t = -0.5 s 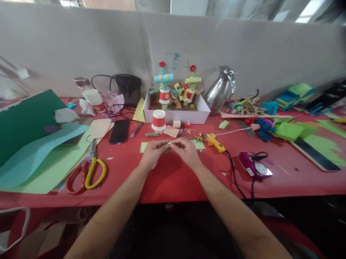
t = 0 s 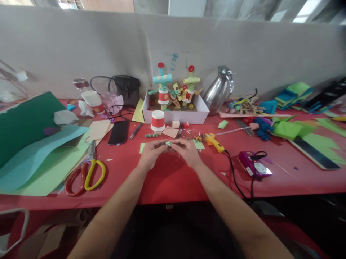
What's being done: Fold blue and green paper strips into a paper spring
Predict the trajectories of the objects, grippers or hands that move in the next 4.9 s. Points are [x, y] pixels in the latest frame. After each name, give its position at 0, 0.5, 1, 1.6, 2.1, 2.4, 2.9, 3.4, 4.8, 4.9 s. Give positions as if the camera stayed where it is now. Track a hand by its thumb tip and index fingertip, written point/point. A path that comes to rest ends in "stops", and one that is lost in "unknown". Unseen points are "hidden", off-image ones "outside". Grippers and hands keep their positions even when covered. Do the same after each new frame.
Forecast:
right hand: [171, 145]/[169, 143] [171, 146]/[171, 144] [172, 144]/[169, 139] [172, 144]/[168, 140] [172, 144]/[169, 136] [172, 145]/[169, 136] [172, 145]/[171, 136] [172, 145]/[170, 138] [173, 145]/[173, 142] [173, 145]/[174, 140]

